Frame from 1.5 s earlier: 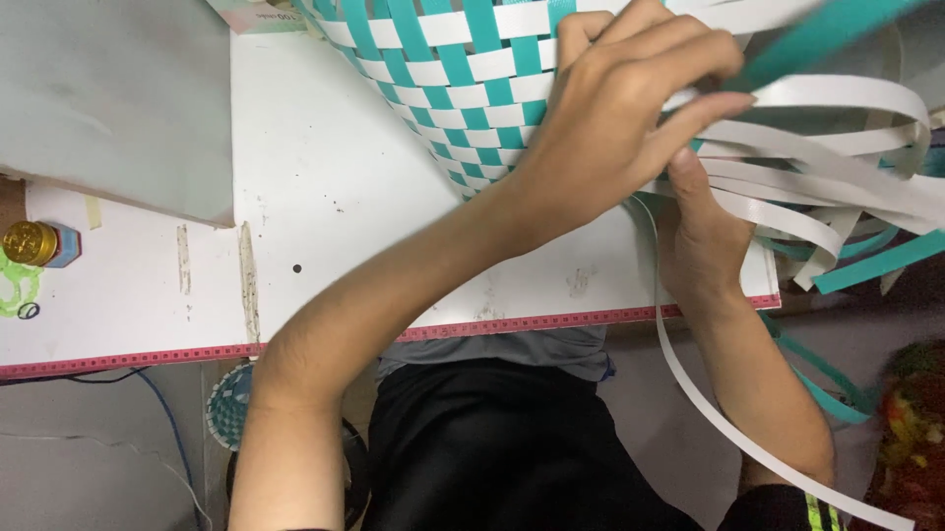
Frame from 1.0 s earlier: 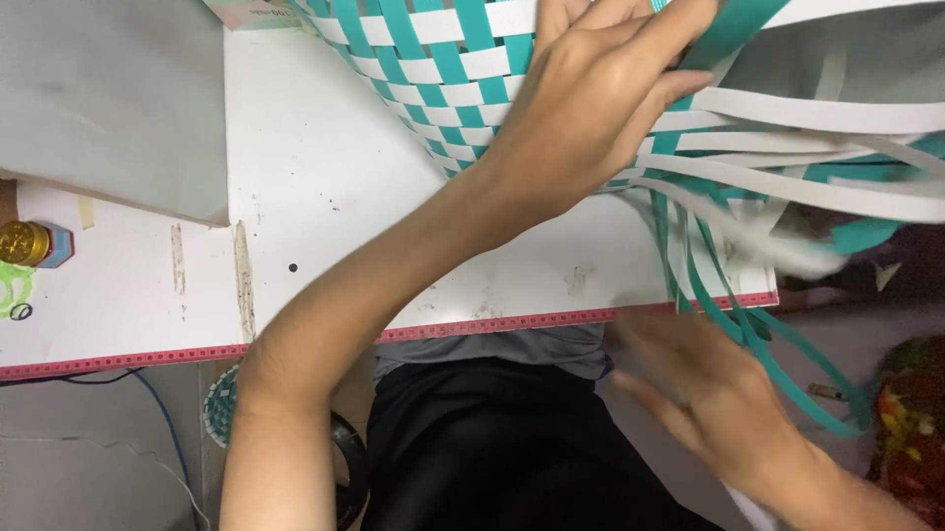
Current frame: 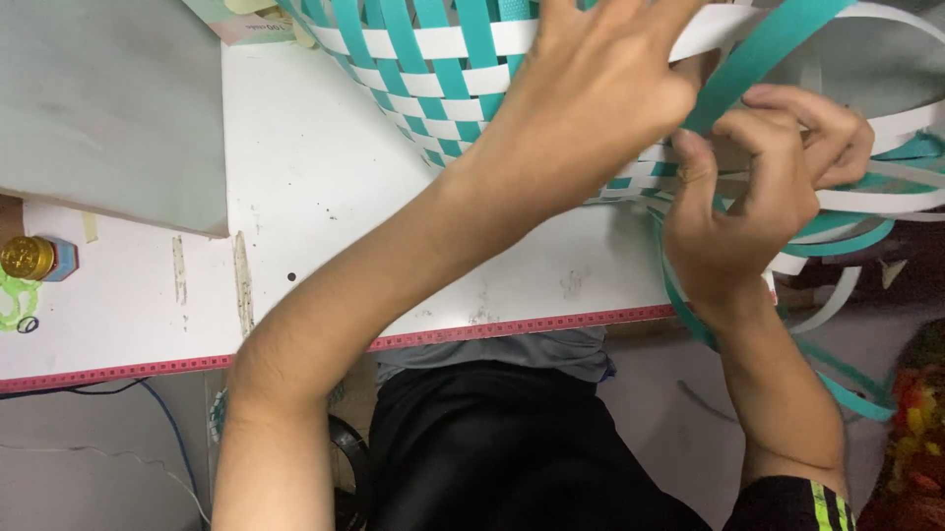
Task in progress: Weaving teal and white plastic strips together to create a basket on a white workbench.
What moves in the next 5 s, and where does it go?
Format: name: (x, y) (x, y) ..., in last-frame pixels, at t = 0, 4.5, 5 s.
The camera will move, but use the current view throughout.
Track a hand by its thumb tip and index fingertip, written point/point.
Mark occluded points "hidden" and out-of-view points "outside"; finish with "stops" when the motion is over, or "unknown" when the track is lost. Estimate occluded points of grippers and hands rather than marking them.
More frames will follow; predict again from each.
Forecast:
right hand: (701, 118)/(711, 144) (625, 78)/(692, 1) (797, 26)/(803, 34)

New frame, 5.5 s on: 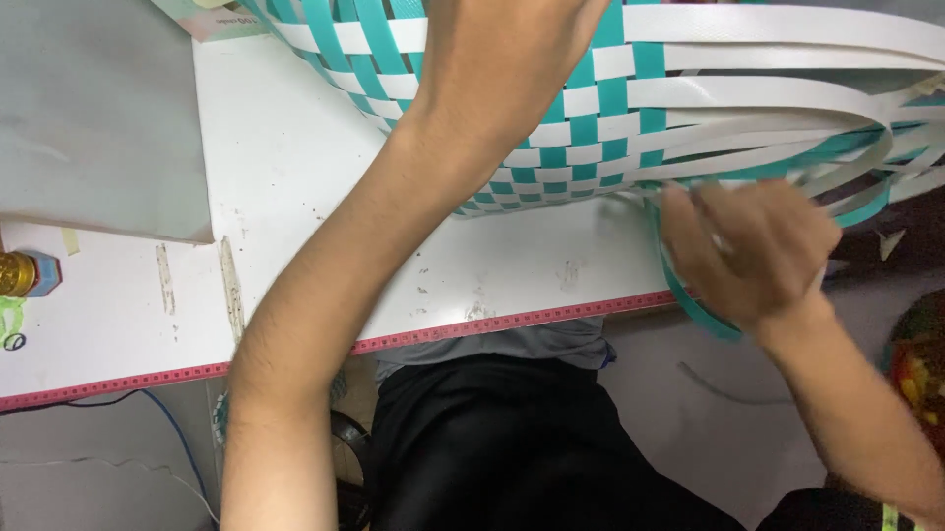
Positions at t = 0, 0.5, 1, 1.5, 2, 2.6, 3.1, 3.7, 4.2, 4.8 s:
left hand: (681, 2)/outside (638, 220)/(659, 196) (648, 140)/(616, 166) (636, 100)/(636, 165) (642, 85)/(636, 140) (654, 109)/(739, 86) (685, 111)/(669, 133) (652, 138)/(647, 172) (702, 236)/(682, 156) (665, 141)/(650, 135)
right hand: (680, 187)/(686, 211) (735, 273)/(697, 287) (666, 195)/(680, 221) (679, 145)/(692, 190) (653, 163)/(667, 163) (664, 168)/(657, 187) (667, 183)/(670, 183) (747, 178)/(719, 190) (718, 168)/(725, 187) (683, 146)/(727, 152)

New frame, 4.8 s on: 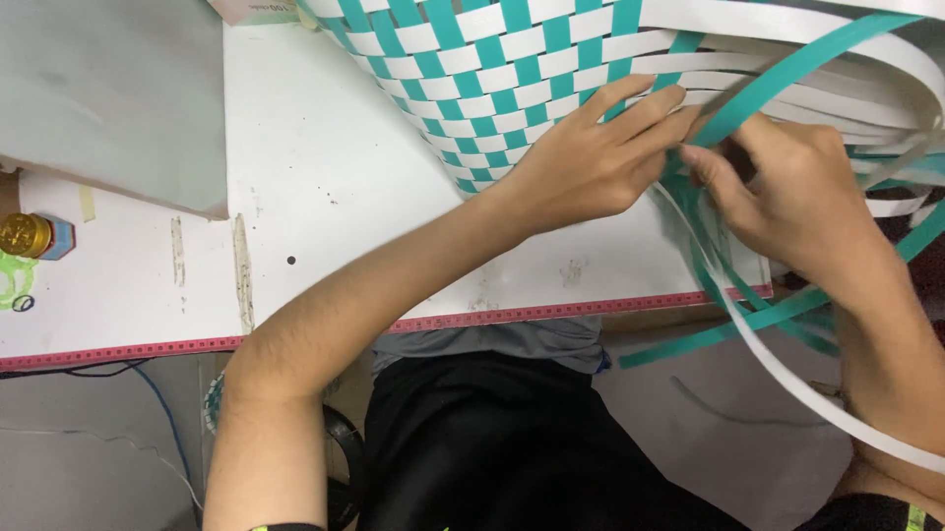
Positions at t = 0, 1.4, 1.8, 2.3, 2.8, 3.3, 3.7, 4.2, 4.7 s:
left hand: (678, 146)/(664, 140) (671, 127)/(691, 128) (660, 171)/(650, 199) (641, 321)/(698, 260) (677, 129)/(665, 114) (693, 89)/(685, 122) (677, 119)/(690, 120) (593, 73)/(643, 40) (682, 84)/(655, 110)
right hand: (694, 153)/(736, 162) (716, 144)/(734, 124) (734, 144)/(743, 173) (719, 140)/(726, 141) (697, 134)/(709, 120) (734, 157)/(746, 144) (745, 129)/(769, 103) (792, 76)/(796, 79) (729, 43)/(730, 59)

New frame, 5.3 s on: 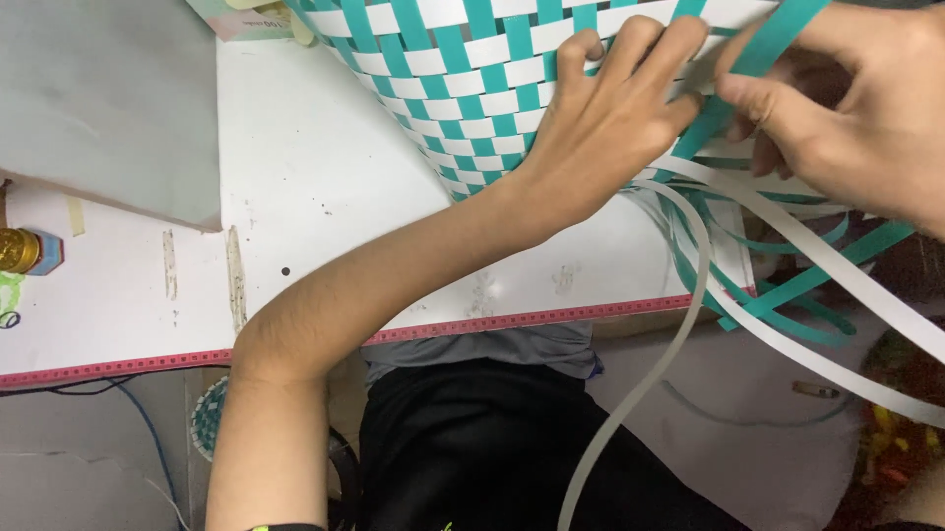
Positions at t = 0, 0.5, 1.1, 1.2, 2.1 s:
left hand: (638, 65)/(659, 107) (604, 122)/(669, 107) (643, 73)/(647, 67) (590, 35)/(626, 12) (576, 103)/(703, 32)
right hand: (723, 71)/(724, 90) (729, 65)/(714, 68) (754, 54)/(756, 79) (755, 50)/(770, 35) (723, 15)/(733, 64)

